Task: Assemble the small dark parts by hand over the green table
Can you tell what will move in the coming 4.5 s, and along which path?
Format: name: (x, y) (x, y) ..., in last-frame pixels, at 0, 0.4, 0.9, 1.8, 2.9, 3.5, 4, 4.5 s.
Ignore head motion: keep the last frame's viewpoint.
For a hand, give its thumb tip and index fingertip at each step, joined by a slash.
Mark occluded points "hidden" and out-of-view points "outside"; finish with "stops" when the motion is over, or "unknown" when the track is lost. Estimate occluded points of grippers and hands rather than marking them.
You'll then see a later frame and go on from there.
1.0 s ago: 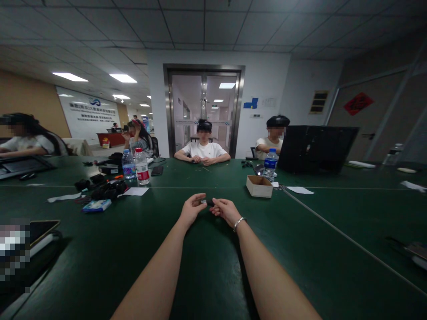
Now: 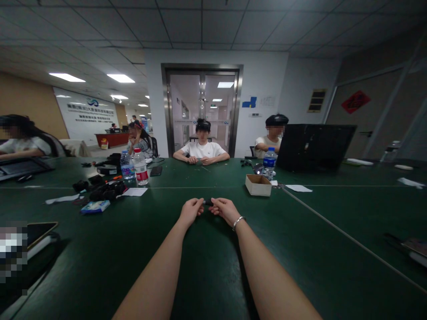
right hand: (211, 199)/(211, 204) (211, 199)/(211, 203) (211, 199)/(211, 203) (210, 201)/(210, 203) (211, 202)/(211, 201) (211, 202)/(212, 201) (211, 204)/(211, 200) (205, 211)/(205, 204)

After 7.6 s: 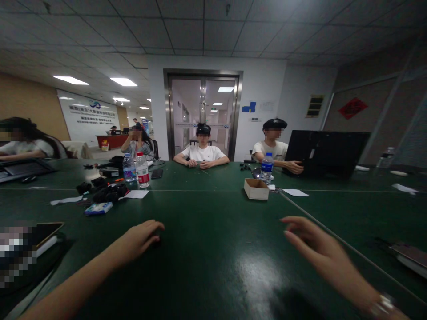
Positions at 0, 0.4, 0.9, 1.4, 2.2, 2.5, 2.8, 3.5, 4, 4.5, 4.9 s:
small black part with metal tip: (157, 235) (207, 207) (207, 203) stops
left hand: (156, 238)/(163, 231) (203, 206)/(203, 202) (201, 201)/(203, 200) (202, 202)/(204, 201) (203, 199)/(203, 208) (206, 203)/(205, 199) (203, 200)/(203, 207) (203, 199)/(203, 204) (206, 203)/(204, 201) (204, 202)/(199, 195) (204, 201)/(203, 199)
right hand: (272, 233)/(267, 224) (205, 214)/(207, 206) (205, 207)/(207, 201) (209, 201)/(208, 199) (209, 201)/(208, 200) (210, 198)/(210, 202) stops

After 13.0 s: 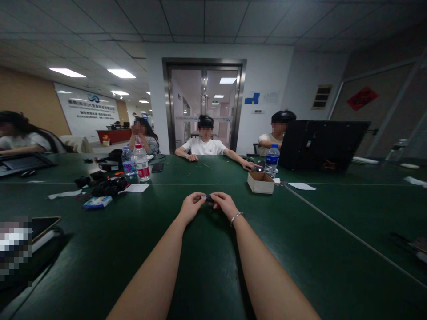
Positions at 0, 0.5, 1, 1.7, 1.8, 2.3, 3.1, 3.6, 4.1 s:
small black part with metal tip: (209, 198) (207, 198) (207, 198) (207, 199) (207, 199) (208, 198) (206, 199) (207, 200) (202, 204)
right hand: (211, 196)/(210, 197) (209, 203)/(209, 196) (210, 203)/(210, 196) (208, 204)/(209, 196) (208, 204)/(209, 196) (209, 203)/(210, 195) (208, 204)/(208, 196) (205, 206)/(207, 198) (201, 213)/(203, 198)

